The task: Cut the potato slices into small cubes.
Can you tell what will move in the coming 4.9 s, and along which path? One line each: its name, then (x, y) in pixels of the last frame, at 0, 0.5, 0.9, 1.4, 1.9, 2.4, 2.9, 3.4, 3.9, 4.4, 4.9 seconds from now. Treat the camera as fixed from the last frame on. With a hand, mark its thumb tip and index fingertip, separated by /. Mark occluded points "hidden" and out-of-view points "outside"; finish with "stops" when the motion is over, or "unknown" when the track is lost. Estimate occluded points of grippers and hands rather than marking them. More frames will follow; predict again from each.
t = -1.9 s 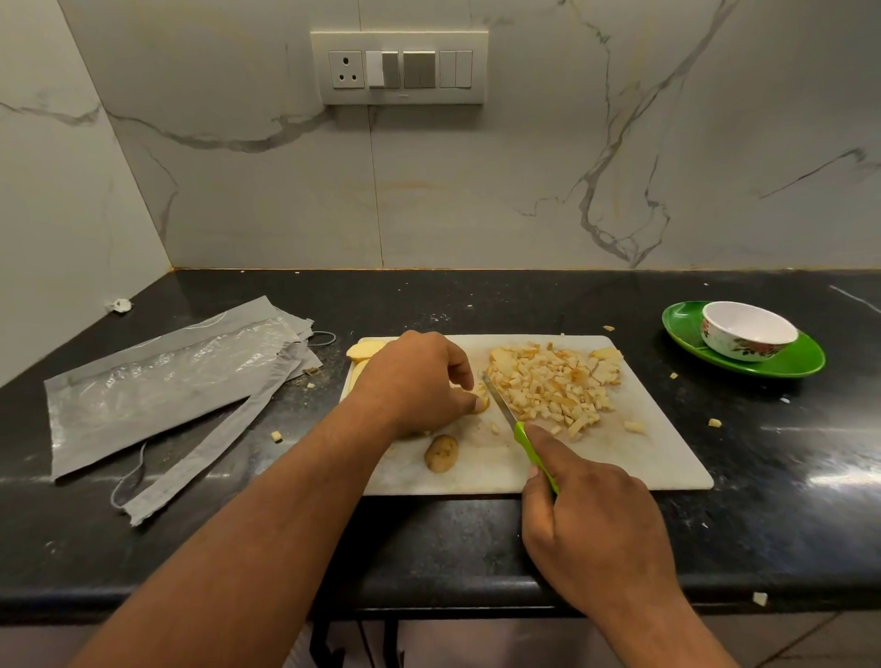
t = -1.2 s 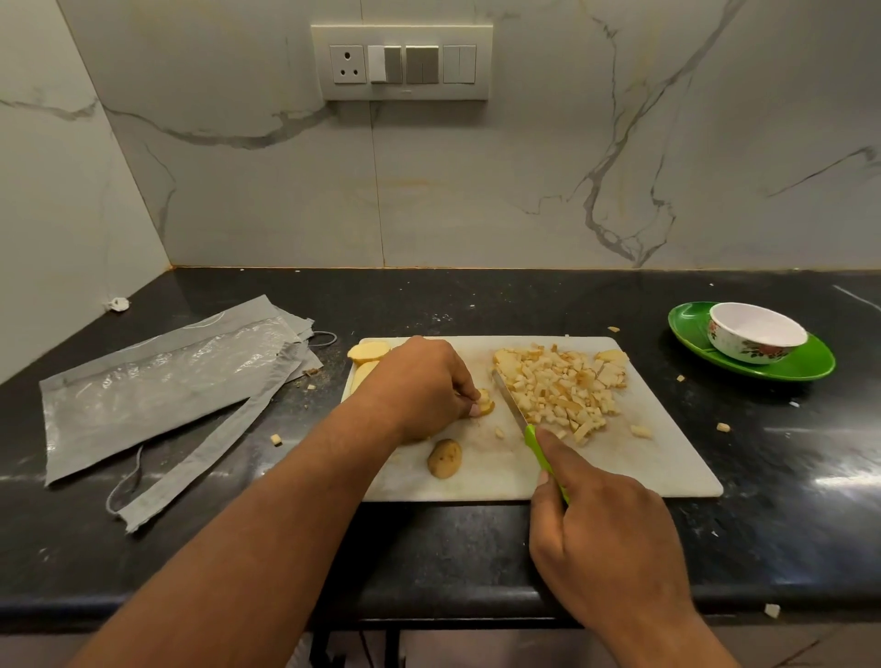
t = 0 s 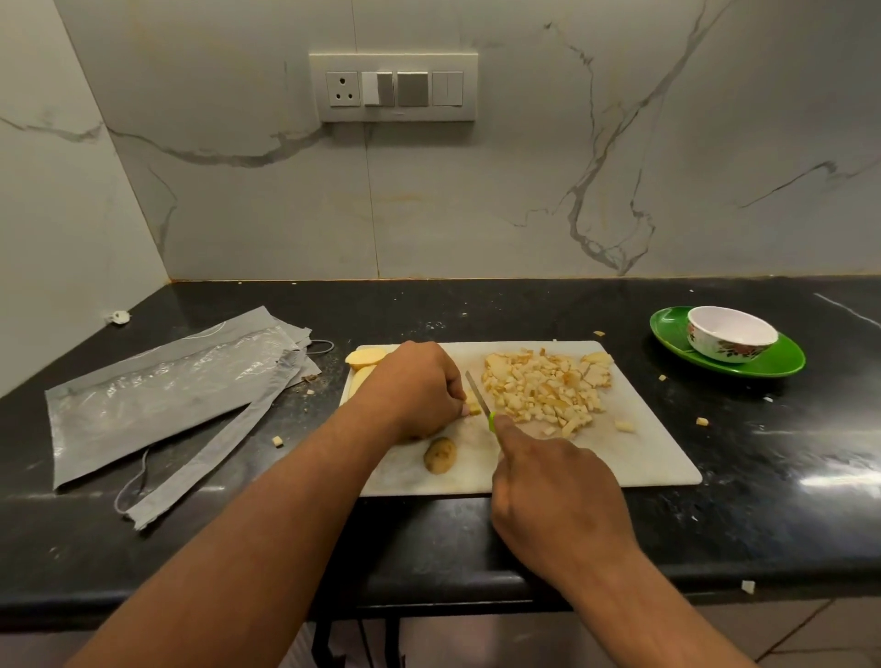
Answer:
green-handled knife: (491, 420) (510, 442) (495, 446) (477, 431) (480, 424) (484, 452) (466, 426) (476, 422) (490, 447) (484, 434) (510, 441)
bunch of potato strips: (471, 408) (466, 406) (466, 404) (459, 404) (459, 402) (458, 399) (451, 400) (450, 401) (443, 401) (453, 403) hidden
left hand: (467, 402)/(463, 401) (459, 397)/(464, 395) (461, 396)/(462, 399) (456, 390)/(459, 393) (458, 396)/(453, 395) (447, 396)/(453, 399) (445, 398)/(449, 395) (444, 398)/(450, 394) (454, 401)/(450, 370) (452, 381)/(460, 348) (467, 356)/(457, 347)
right hand: (498, 439)/(497, 381) (516, 472)/(517, 399) (506, 483)/(506, 412) (486, 456)/(486, 395) (487, 446)/(487, 386) (490, 482)/(490, 410) (476, 451)/(474, 392) (483, 439)/(481, 386) (501, 470)/(498, 403) (490, 453)/(496, 389) (525, 463)/(519, 398)

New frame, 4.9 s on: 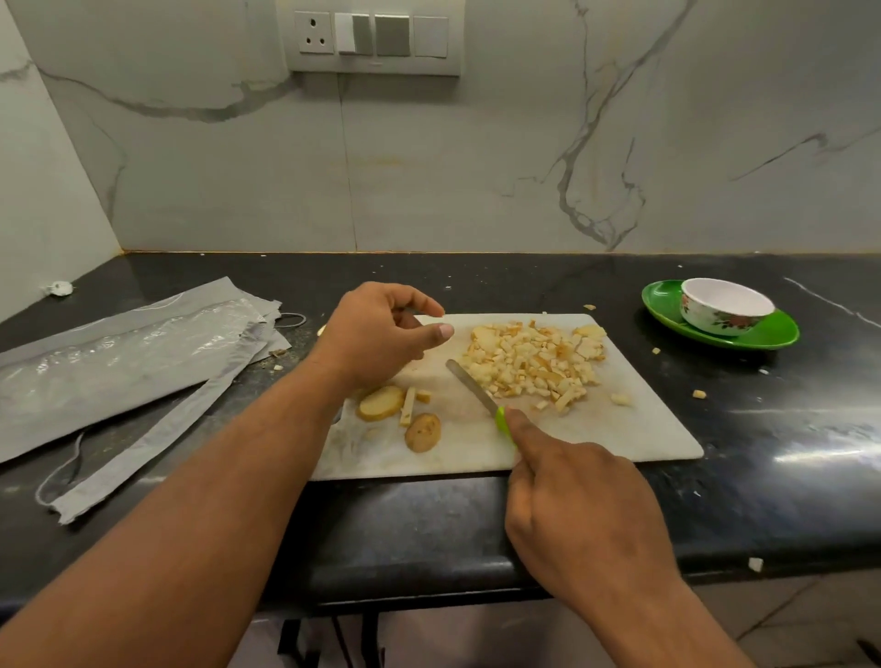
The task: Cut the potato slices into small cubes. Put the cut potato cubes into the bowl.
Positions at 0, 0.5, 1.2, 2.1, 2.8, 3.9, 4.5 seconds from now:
green-handled knife: (500, 413) (526, 407) (458, 356) stops
pile of diced potato cubes: (531, 361) (531, 361) (531, 361) (518, 368) (508, 357) (523, 301) (726, 243)
left hand: (451, 325)/(440, 315) (452, 317)/(443, 310) (486, 306)/(485, 287) (514, 241)/(520, 276) (513, 231)/(530, 288) (525, 247)/(548, 262) (714, 170)/(746, 182)
right hand: (517, 438)/(509, 367) (545, 429)/(538, 367) (584, 294)/(576, 292) (480, 352)/(486, 324) (470, 357)/(473, 331) (492, 313)/(492, 311) (697, 208)/(687, 214)

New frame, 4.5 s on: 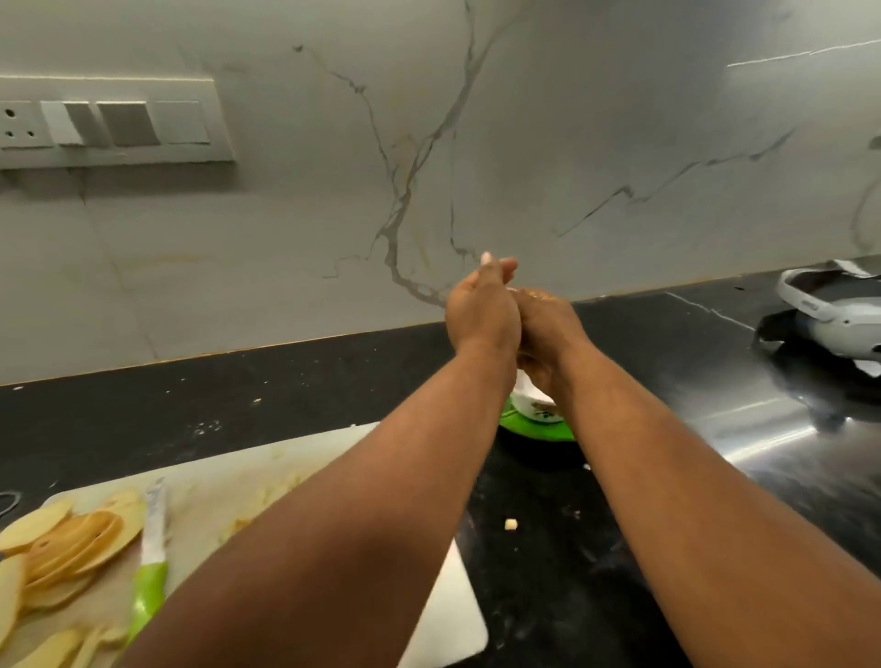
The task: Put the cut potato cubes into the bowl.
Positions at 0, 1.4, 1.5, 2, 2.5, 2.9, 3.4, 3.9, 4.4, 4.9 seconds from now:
pile of diced potato cubes: (518, 337) (526, 426) (517, 441) (508, 457) (508, 457) (508, 457) (508, 457) (304, 546) (312, 549) (254, 526)
left hand: (491, 259)/(525, 269) (472, 314)/(521, 361) (463, 323)/(512, 370) (426, 342)/(480, 356) (414, 342)/(474, 365) (338, 317)/(369, 345) (253, 395)/(312, 428) (226, 391)/(305, 435) (207, 392)/(304, 431) (179, 387)/(261, 423)
right hand: (487, 298)/(482, 303) (495, 379)/(482, 402) (485, 392)/(473, 421) (474, 387)/(470, 406) (461, 399)/(451, 407) (344, 419)/(335, 430) (260, 528)/(266, 513) (259, 579)/(250, 544) outside/(265, 488) (204, 573)/(221, 506)

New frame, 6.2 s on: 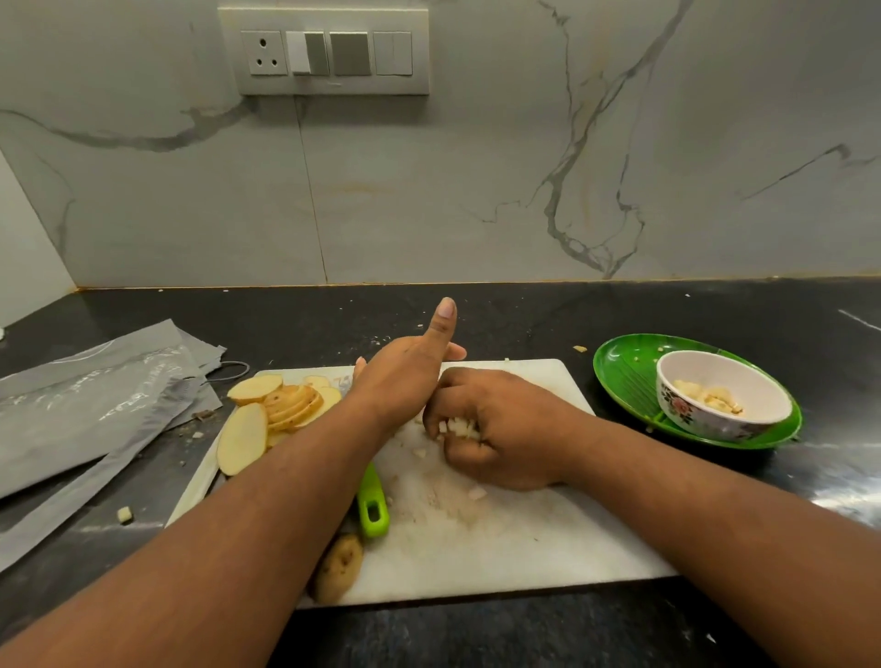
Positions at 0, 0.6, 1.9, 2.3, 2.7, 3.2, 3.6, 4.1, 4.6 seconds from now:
pile of diced potato cubes: (458, 427) (496, 359) (695, 384) (689, 367) stops
left hand: (450, 287)/(478, 355) (513, 285)/(518, 328) (685, 246)/(727, 275) (674, 229)/(710, 261) (545, 199)/(602, 251) (451, 282)/(487, 329) (407, 259)/(467, 295) (380, 264)/(451, 310) (412, 271)/(475, 319)
right hand: (447, 445)/(430, 440) (467, 362)/(497, 389) (680, 308)/(655, 328) (665, 300)/(654, 318) (672, 275)/(661, 292) (510, 354)/(498, 364) (482, 380)/(454, 355) (454, 405)/(433, 398) (474, 419)/(479, 404)

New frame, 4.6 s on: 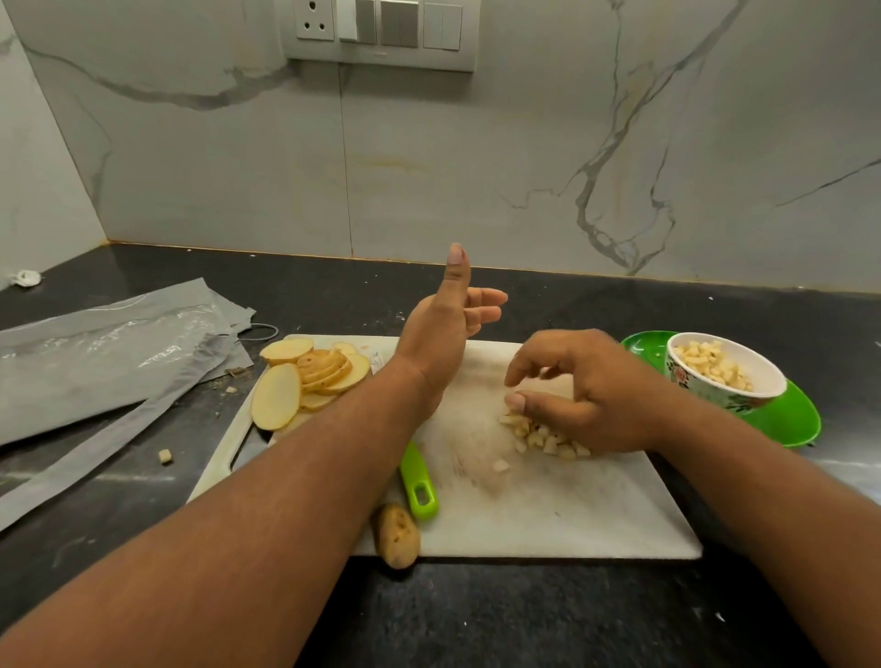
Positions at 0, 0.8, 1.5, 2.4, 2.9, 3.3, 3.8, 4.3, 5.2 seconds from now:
left hand: (454, 246)/(508, 300) (494, 273)/(524, 324) (532, 304)/(533, 327) (596, 300)/(595, 302) (632, 268)/(650, 298) (597, 274)/(628, 324) (525, 255)/(565, 312) (521, 263)/(564, 324) (521, 273)/(562, 335)
right hand: (504, 396)/(507, 383) (487, 429)/(490, 423) (471, 427)/(504, 437) (560, 315)/(578, 362) (697, 294)/(705, 334) (690, 283)/(689, 312) (534, 398)/(537, 394) (586, 476)/(553, 412) (509, 435)/(520, 434)

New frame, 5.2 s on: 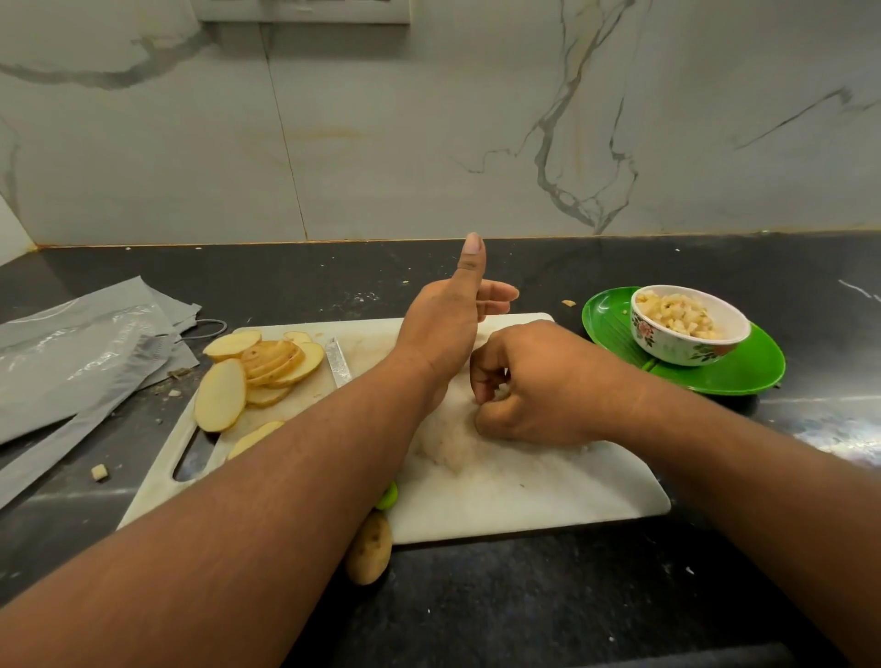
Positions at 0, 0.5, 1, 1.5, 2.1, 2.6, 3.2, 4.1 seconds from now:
left hand: (470, 237)/(520, 300) (491, 238)/(529, 306) (523, 251)/(554, 309) (507, 243)/(540, 304) (482, 239)/(518, 296) (483, 239)/(518, 294) (496, 243)/(526, 303) (637, 247)/(637, 264)
right hand: (471, 409)/(483, 407) (502, 384)/(498, 390) (671, 290)/(655, 297) (576, 293)/(564, 296) (484, 430)/(473, 428) (507, 435)/(490, 407) (476, 432)/(474, 427) (657, 283)/(659, 279)

